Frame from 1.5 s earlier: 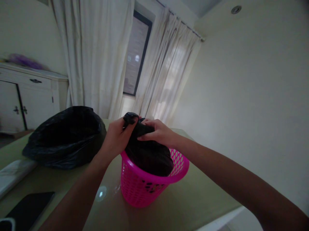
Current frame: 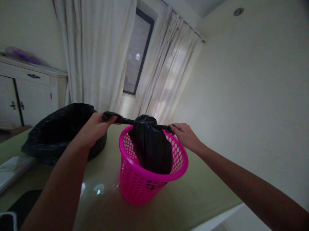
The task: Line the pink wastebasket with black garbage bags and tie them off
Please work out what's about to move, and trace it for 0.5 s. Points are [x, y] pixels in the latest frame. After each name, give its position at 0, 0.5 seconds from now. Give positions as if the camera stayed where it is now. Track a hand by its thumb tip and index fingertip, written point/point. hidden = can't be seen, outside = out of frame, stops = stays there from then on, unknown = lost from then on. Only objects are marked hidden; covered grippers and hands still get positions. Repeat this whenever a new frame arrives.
left hand: [125, 117]/[122, 122] [160, 180]/[161, 174]
right hand: [168, 125]/[169, 135] [150, 150]/[146, 131]

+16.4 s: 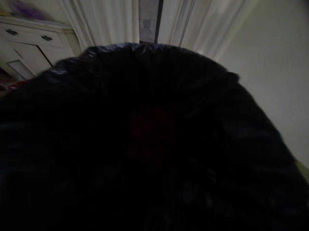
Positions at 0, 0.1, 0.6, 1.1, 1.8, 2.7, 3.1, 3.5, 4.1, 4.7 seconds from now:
black garbage bag with tie handles: hidden [264, 167] [264, 167] [264, 167] [264, 167] [264, 167] [264, 167] [250, 162] hidden [192, 156]
wide-open black garbage bag: hidden hidden hidden [157, 127] [185, 141] hidden outside [27, 107] outside outside

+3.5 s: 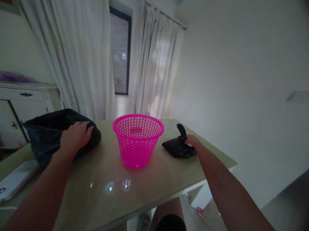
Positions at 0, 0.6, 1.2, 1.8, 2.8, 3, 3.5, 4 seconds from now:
black garbage bag with tie handles: [179, 146] [162, 103] [132, 128] [138, 129] [136, 128] [135, 127] [133, 126] [136, 133]
left hand: [93, 126]/[90, 125] [133, 128]/[129, 135] [126, 124]/[127, 123] [129, 129]/[131, 127] [123, 124]/[119, 124] [129, 120]/[127, 118] [108, 118]/[109, 115] [85, 117]/[86, 109]
right hand: [186, 142]/[186, 139] [167, 91]/[166, 83] [143, 129]/[139, 124] [143, 116]/[143, 118] [150, 123]/[151, 124] [141, 130]/[141, 116] [154, 119]/[149, 118] [161, 142]/[163, 142]

